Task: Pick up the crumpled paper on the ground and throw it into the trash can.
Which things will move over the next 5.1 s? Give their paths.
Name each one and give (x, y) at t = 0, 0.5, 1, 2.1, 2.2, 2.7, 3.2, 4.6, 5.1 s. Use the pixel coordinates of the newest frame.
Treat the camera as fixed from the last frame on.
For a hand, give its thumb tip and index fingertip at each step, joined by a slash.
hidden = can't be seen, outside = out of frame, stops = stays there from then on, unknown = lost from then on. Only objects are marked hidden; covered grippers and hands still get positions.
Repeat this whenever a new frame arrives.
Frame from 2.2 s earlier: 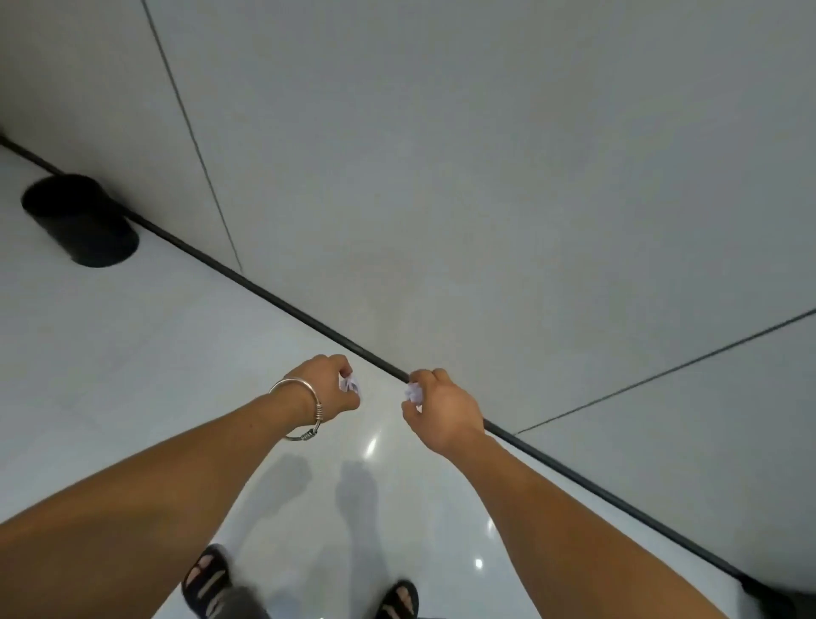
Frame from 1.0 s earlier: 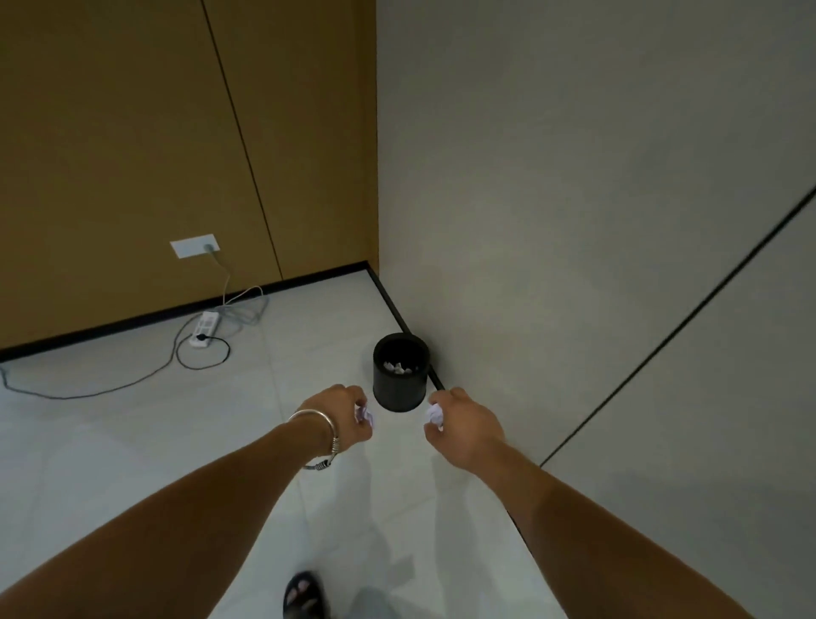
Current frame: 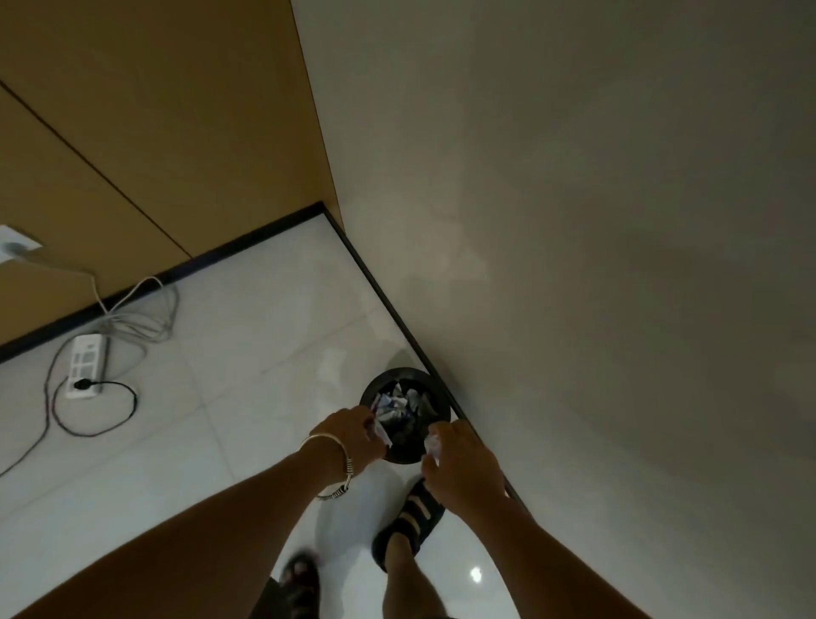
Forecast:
left hand: (385, 438)/(373, 421) (391, 410)/(384, 386) (403, 388)/(411, 361) unknown
right hand: (421, 451)/(427, 428) (416, 428)/(427, 406) (428, 403)/(462, 383) unknown

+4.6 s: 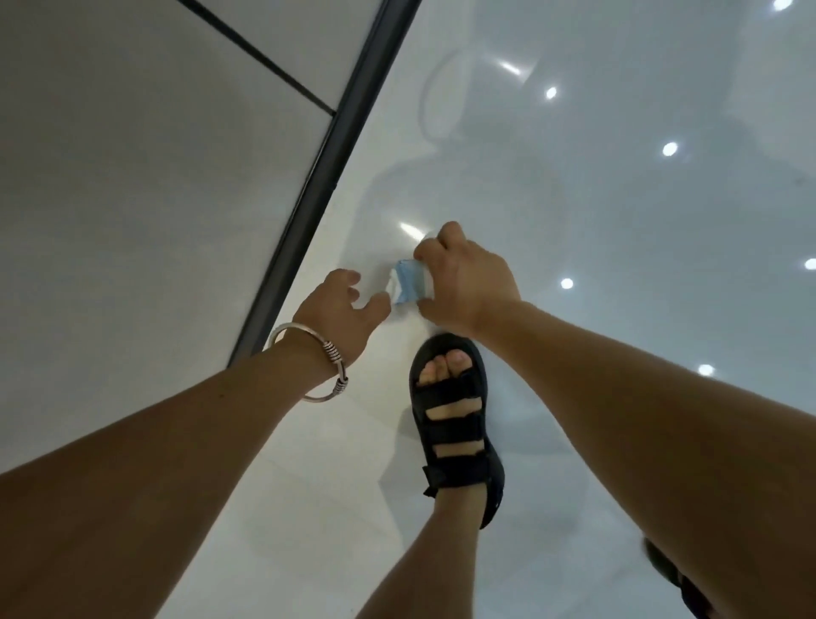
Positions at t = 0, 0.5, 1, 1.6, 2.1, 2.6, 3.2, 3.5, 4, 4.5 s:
crushed blue-white paper cup: (408, 281) (708, 329) outside hidden hidden hidden hidden hidden outside outside
left hand: (386, 290)/(360, 271) (720, 321)/(700, 318) outside unknown
right hand: (426, 298)/(425, 258) (796, 381)/outside outside unknown

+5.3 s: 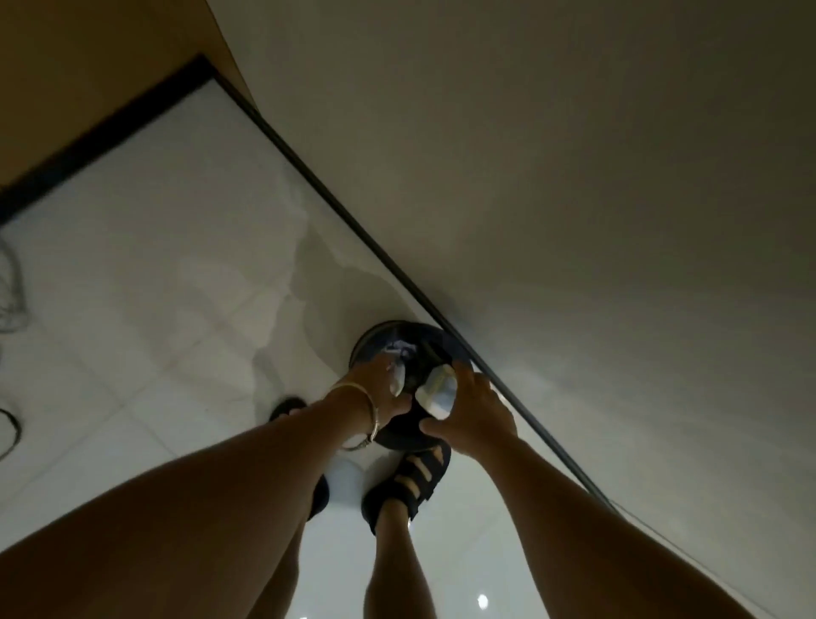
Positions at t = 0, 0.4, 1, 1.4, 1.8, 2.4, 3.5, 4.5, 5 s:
left hand: (408, 396)/(392, 355) (379, 380)/(349, 317) unknown
right hand: (420, 423)/(456, 360) (447, 430)/(480, 362) unknown

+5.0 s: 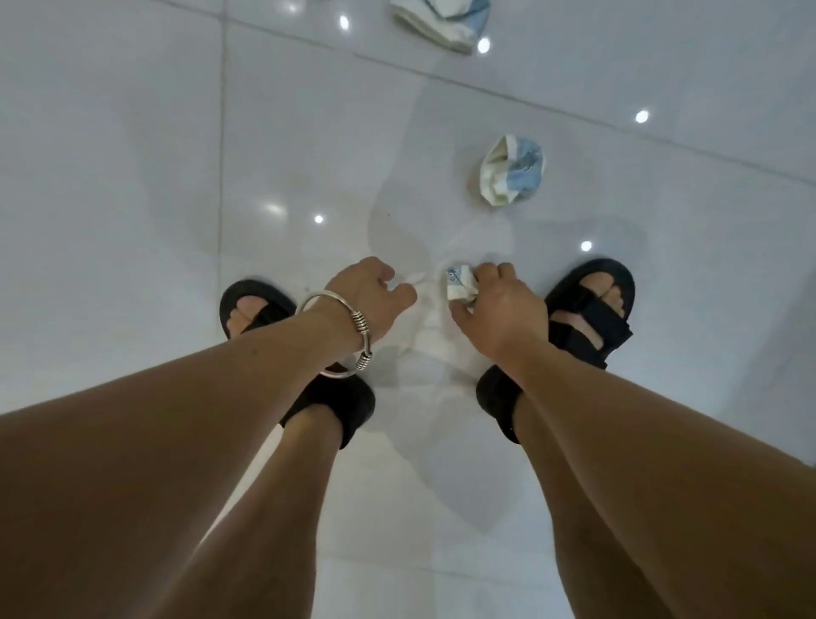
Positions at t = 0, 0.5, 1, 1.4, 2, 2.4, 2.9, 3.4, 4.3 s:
small crumpled paper cup: (460, 282) (415, 222) (377, 238) outside hidden hidden hidden hidden outside
round crumpled paper cup: (511, 170) (511, 170) (482, 189) outside hidden hidden hidden hidden outside
left hand: (409, 282)/(391, 270) (429, 215)/(413, 209) (384, 225)/(371, 217) outside unknown
right hand: (458, 298)/(481, 280) (430, 259)/(454, 199) (485, 219)/(505, 166) (274, 147)/outside unknown

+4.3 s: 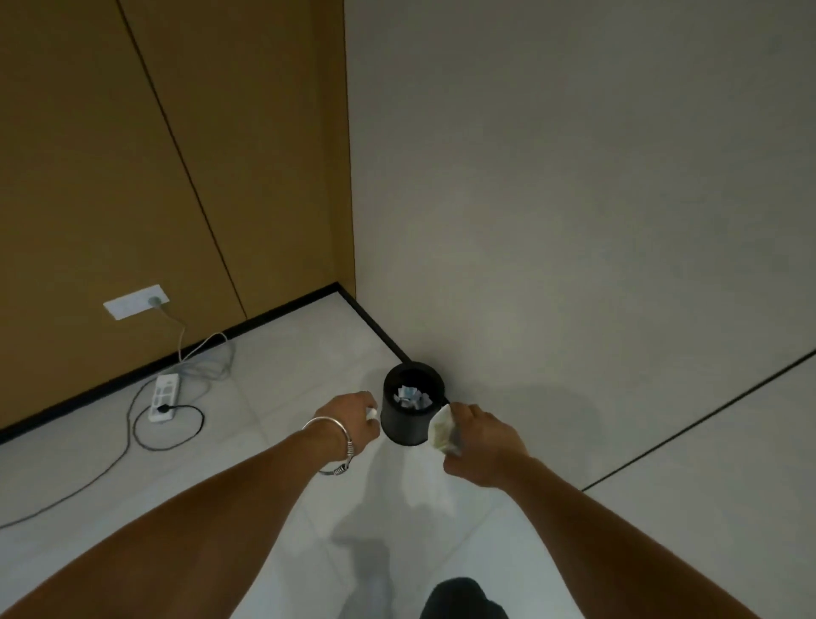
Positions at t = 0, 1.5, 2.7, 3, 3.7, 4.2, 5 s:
left hand: (378, 422)/(374, 408) (412, 341)/(414, 338) outside outside unknown
right hand: (445, 460)/(449, 404) (425, 350)/(444, 345) outside unknown

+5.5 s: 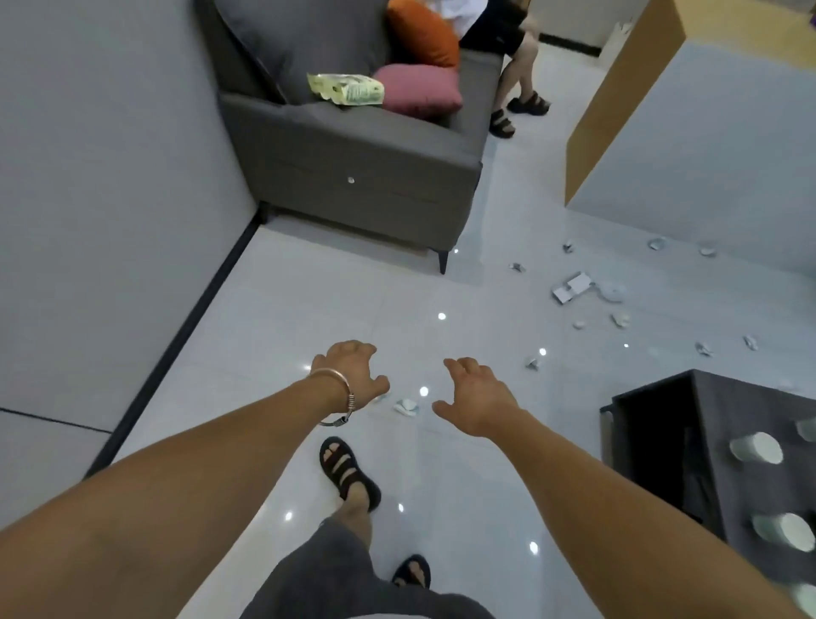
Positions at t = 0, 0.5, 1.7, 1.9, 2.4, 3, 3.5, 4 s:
folded blue-white paper cup: (405, 407) (405, 407) (366, 392) (348, 413) (347, 385) (275, 298) (44, 613) hidden
flattened blue-white paper cup: (379, 398) (379, 398) (379, 398) (379, 393) (376, 378) (311, 282) (122, 490) hidden
left hand: (386, 376)/(371, 344) (375, 373)/(363, 367) (368, 386)/(363, 383) (349, 407)/(344, 406) (346, 378)/(341, 376) (274, 292)/(258, 286) outside unknown
right hand: (434, 400)/(449, 357) (415, 376)/(423, 358) (387, 392)/(380, 369) (385, 395)/(373, 377) (379, 376)/(376, 366) (318, 284)/(303, 264) (142, 487)/(80, 472) unknown

